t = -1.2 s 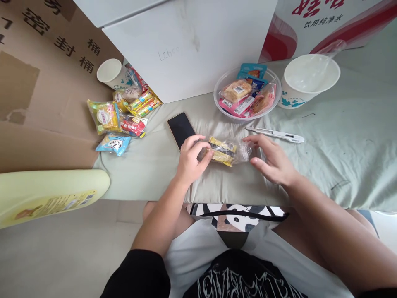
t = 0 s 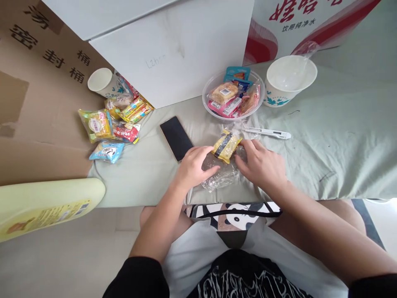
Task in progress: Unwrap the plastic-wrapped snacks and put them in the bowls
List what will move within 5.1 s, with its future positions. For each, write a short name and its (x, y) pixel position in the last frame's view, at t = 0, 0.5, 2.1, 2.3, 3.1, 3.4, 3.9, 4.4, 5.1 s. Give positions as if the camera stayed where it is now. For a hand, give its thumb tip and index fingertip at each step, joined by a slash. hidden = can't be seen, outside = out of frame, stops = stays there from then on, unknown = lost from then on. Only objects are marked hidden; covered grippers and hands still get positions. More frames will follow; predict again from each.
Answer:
yellow cookie packets: (226, 146) (225, 148) (263, 88) (239, 98) stops
clear plastic wrap: (222, 170) (225, 171) (220, 158) (219, 158) (219, 151) (224, 156) (227, 156) (223, 149) (216, 148)
left hand: (217, 164)/(215, 149) (221, 169)/(215, 154) (194, 145)/(194, 149) (193, 145)/(192, 152) (166, 134)/(190, 131) (195, 148)/(200, 143) (198, 144)/(209, 146) (192, 138)/(206, 140) (178, 133)/(194, 139)
right hand: (237, 155)/(241, 151) (231, 156)/(235, 154) (258, 98)/(264, 100) (262, 110)/(266, 97) (251, 129)/(256, 138) (253, 127)/(259, 136) (254, 126)/(259, 135) (263, 124)/(264, 121) (254, 135)/(258, 121)

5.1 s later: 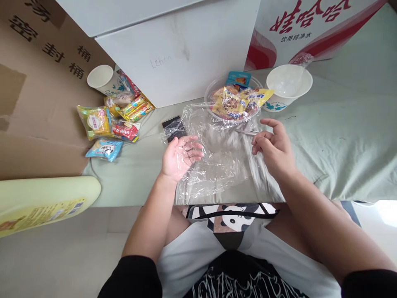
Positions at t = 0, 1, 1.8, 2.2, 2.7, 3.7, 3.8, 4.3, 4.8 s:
clear plastic wrap: (217, 149) (218, 152) (226, 146) (224, 143) (229, 135) (211, 154) (208, 155) (210, 149) (214, 133)
left hand: (180, 133)/(195, 139) (183, 137)/(194, 147) (187, 140)/(192, 148) (188, 142)/(192, 149) (191, 143)/(193, 148) (166, 133)/(166, 142) (163, 132)/(164, 141) (179, 138)/(162, 122) (184, 144)/(174, 131)
right hand: (253, 137)/(257, 124) (249, 139)/(244, 139) (266, 128)/(266, 131) (260, 130)/(266, 119) (261, 131)/(281, 111) (246, 147)/(242, 125) (239, 155)/(234, 134) (247, 143)/(255, 123) (256, 138)/(254, 125)

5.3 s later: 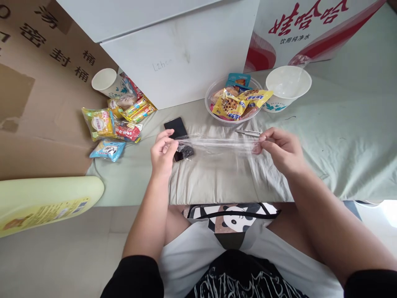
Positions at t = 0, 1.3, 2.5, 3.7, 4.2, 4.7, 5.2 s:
clear plastic wrap: (216, 147) (224, 146) (220, 157) (219, 157) (218, 157) (224, 171) (220, 171)
left hand: (180, 141)/(175, 146) (187, 153)/(210, 138) (212, 152)/(210, 152) (211, 151)/(208, 149) (210, 150)/(205, 150) (209, 162)/(212, 162) (211, 157)/(205, 152)
right hand: (258, 140)/(260, 143) (230, 151)/(233, 154) (231, 159)/(227, 158) (231, 158)/(226, 155) (233, 159)/(225, 163) (237, 151)/(233, 163) (229, 160)/(231, 143)

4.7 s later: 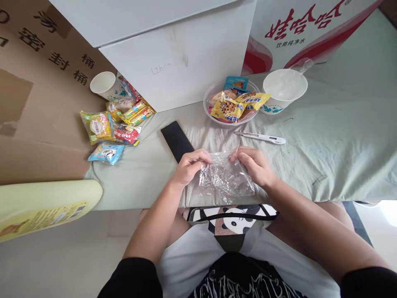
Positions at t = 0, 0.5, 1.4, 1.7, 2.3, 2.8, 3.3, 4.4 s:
clear plastic wrap: (223, 174) (219, 174) (217, 166) (220, 165) (221, 171) (220, 171) (223, 172) (213, 178)
left hand: (208, 164)/(211, 164) (210, 160)/(204, 154) (211, 157)/(206, 158) (215, 162)/(212, 158) (210, 160)/(209, 161) (210, 159)/(208, 160) (211, 168)/(212, 165) (204, 165)/(209, 146)
right hand: (236, 153)/(232, 165) (228, 162)/(229, 146) (223, 163)/(228, 163) (226, 159)/(228, 158) (230, 158)/(231, 161) (230, 158)/(231, 160) (234, 158)/(231, 161) (216, 189)/(218, 186)

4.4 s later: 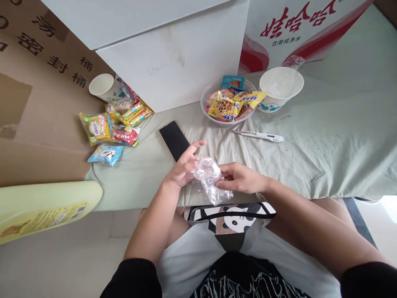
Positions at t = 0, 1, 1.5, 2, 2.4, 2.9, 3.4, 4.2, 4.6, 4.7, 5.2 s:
clear plastic wrap: (211, 177) (216, 173) (230, 111) (264, 94) (283, 85) stops
yellow-orange snack bar packets: (136, 114) (136, 114) (136, 114) (136, 114) (136, 114) (136, 114) (133, 123) (210, 147) (218, 145) (218, 145) (216, 147)
clear plastic wrap: hidden hidden hidden hidden hidden (110, 124) (124, 125) (205, 147) (222, 142) (222, 143) (216, 143)
white utility knife: (260, 136) (260, 136) (260, 136) (260, 136) (260, 136) (260, 136) (260, 136) (260, 136) (249, 142) (247, 143) (244, 148)
left hand: (201, 164)/(207, 145) (204, 160)/(203, 162) (229, 113)/(213, 112) (290, 65)/(297, 67) (233, 135)/(234, 139) (149, 140)/(147, 153) (114, 144)/(114, 154) (209, 150)/(205, 140) (213, 148)/(198, 135) (214, 149)/(198, 135) (210, 149)/(203, 140)
right hand: (213, 188)/(216, 185) (222, 165)/(227, 170) (262, 129)/(261, 125) (278, 117)/(277, 117) (262, 135)/(260, 137) (198, 166)/(197, 168) (133, 120)/(129, 117) (235, 158)/(228, 152) (253, 142)/(250, 141) (252, 144)/(250, 143) (240, 152)/(243, 153)

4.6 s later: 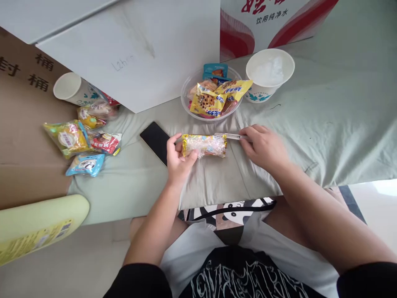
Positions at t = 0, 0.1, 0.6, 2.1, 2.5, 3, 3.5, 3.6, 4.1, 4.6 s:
yellow-orange snack bar packets: (205, 146) (205, 146) (202, 148) (200, 144) (203, 145) (203, 146) (204, 146) (204, 146) (203, 146) (211, 155)
clear plastic wrap: (206, 145) (205, 145) (199, 146) (198, 143) (203, 143) (201, 145) (202, 144) (203, 144) (202, 146) (200, 155)
white utility knife: (239, 137) (237, 138) (234, 144) (215, 144) (214, 149) (215, 149) (228, 150) (228, 150) (247, 143) (247, 133)
left hand: (198, 150)/(182, 136) (199, 152)/(183, 136) (196, 151)/(188, 141) (208, 155)/(200, 152) (204, 152)/(200, 153) (204, 152)/(201, 153) (204, 152)/(200, 153) (204, 152)/(200, 153) (203, 152)/(199, 154) (189, 151)/(182, 144)
right hand: (242, 139)/(239, 137) (241, 141)/(239, 139) (229, 151)/(233, 151) (216, 154)/(212, 157) (217, 155)/(208, 147) (223, 153)/(214, 146) (235, 153)/(225, 148) (236, 154)/(225, 148) (252, 150)/(248, 146) (235, 152)/(225, 149)

